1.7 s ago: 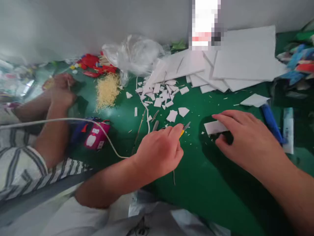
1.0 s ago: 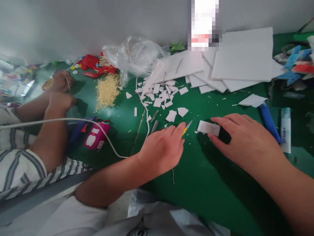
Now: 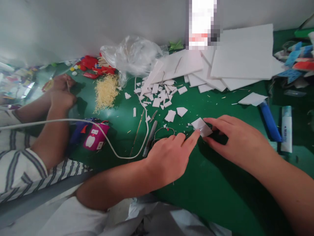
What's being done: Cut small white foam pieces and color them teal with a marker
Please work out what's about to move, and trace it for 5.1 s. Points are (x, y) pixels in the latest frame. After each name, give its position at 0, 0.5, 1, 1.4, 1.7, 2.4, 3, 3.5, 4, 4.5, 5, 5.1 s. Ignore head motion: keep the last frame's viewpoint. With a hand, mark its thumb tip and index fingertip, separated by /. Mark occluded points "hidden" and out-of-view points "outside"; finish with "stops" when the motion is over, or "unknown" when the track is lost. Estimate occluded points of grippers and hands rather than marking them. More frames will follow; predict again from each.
yellow utility knife: (185, 139) (185, 138) (186, 139) (187, 139) (185, 141) (181, 144) (179, 147) (170, 159) (170, 159) (184, 145) (185, 138) (187, 139)
small white foam piece: (202, 127) (201, 127) (201, 128) (201, 128) (201, 128) (200, 129) (204, 129) (195, 132) (199, 136) (211, 124) (202, 131) (201, 131)
left hand: (181, 148)/(196, 132) (179, 147)/(195, 131) (181, 144)/(195, 131) (183, 143)/(196, 132) (181, 143)/(194, 133) (174, 148)/(190, 137) (173, 161)/(188, 148) (190, 130)/(186, 131) (194, 138)/(191, 138) (178, 151)/(177, 148) (183, 142)/(188, 126) (185, 143)/(191, 127)
right hand: (208, 133)/(203, 122) (205, 134)/(200, 119) (202, 133)/(198, 120) (204, 133)/(198, 120) (202, 134)/(199, 120) (201, 135)/(199, 122) (208, 134)/(201, 124) (205, 140)/(194, 122) (205, 133)/(201, 123) (216, 123)/(213, 121) (206, 133)/(208, 131) (204, 134)/(208, 130)

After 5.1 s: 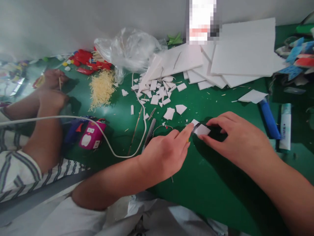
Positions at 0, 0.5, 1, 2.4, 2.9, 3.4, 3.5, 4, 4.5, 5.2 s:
yellow utility knife: (187, 138) hidden hidden hidden hidden hidden hidden (190, 135) (190, 137) (191, 151)
small white foam piece: (201, 129) (198, 128) (198, 128) (198, 127) (197, 127) (197, 127) (197, 127) (196, 127) (197, 128) (202, 118)
left hand: (185, 142)/(191, 125) (180, 146)/(190, 130) (183, 146)/(192, 130) (182, 146)/(193, 130) (181, 147)/(193, 130) (178, 149)/(190, 132) (178, 151)/(190, 133) (175, 154)/(187, 136) (171, 158)/(185, 141) (187, 160)/(184, 144)
right hand: (203, 132)/(208, 128) (203, 133)/(206, 129) (204, 133)/(207, 129) (204, 133)/(202, 119) (200, 131)/(199, 127) (201, 131)/(200, 125) (202, 131)/(201, 127) (202, 130)/(201, 130) (202, 131)/(201, 123) (213, 124)/(213, 104)

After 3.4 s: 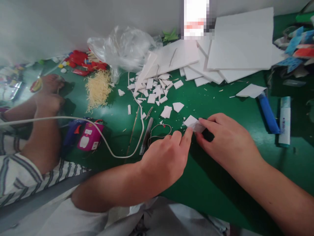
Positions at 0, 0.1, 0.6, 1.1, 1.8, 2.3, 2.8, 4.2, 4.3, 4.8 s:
yellow utility knife: hidden hidden (187, 132) (186, 135) (188, 149) (178, 167) stops
small white foam piece: (194, 124) (194, 124) (194, 125) (194, 125) (198, 115) (192, 127) (196, 135) (195, 138) stops
left hand: (176, 148)/(187, 129) (175, 149)/(187, 130) (172, 153)/(185, 134) (169, 157)/(183, 139) (185, 158)/(182, 142) (184, 125)/(182, 127) (192, 136)/(188, 136) (193, 139)/(188, 137) (194, 138)/(188, 137) (195, 135)/(190, 136)
right hand: (198, 128)/(198, 122) (199, 128)/(198, 124) (199, 127)/(199, 128) (200, 128)/(198, 120) (210, 121)/(209, 100) (200, 132)/(197, 110) (199, 134)/(194, 119) (195, 141)/(190, 121) stops

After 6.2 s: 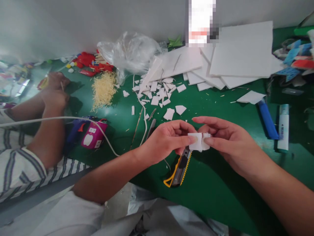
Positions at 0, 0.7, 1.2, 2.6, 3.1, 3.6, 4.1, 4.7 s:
small white foam piece: (196, 142) (193, 135) (191, 131) (187, 128) (192, 132) (195, 136) (191, 133) (196, 130)
white foam square offcut: (207, 141) (228, 115) stops
left hand: (198, 139)/(194, 136) (194, 134)/(188, 132) (190, 129)/(192, 123) (189, 127)/(181, 124) (193, 132)/(185, 127) (192, 137)/(190, 137) (188, 133)/(190, 125) (191, 133)/(190, 120)
right hand: (202, 140)/(195, 122) (224, 113)/(224, 103) (196, 136)/(198, 136) (208, 133)/(209, 135) (198, 137)/(196, 139) (204, 139)/(201, 144) (220, 119)/(222, 120) (203, 133)/(194, 120)

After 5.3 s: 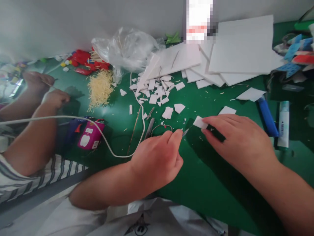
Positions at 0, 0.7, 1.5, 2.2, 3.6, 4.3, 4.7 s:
small white foam piece: (200, 123) (195, 128) stops
left hand: (171, 147)/(179, 134) (175, 147)/(190, 132) (173, 147)/(189, 133) (174, 141)/(189, 130) (168, 153)/(187, 135) (166, 154)/(184, 138) (165, 153)/(183, 137)
right hand: (207, 127)/(204, 124) (203, 131)/(194, 125) (201, 131)/(195, 130) (199, 132)/(195, 128) (199, 131)/(196, 131) stops

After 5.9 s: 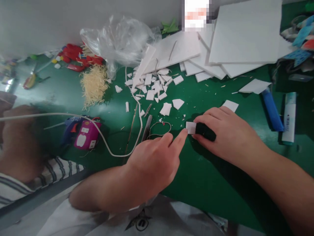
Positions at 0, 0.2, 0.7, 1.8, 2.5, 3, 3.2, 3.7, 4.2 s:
left hand: (172, 148)/(185, 131) (171, 147)/(185, 131) (168, 150)/(186, 133) (171, 149)/(185, 136) (165, 153)/(183, 139) (164, 154)/(181, 140) (164, 152)/(182, 139) (163, 152)/(182, 138) (167, 150)/(182, 135)

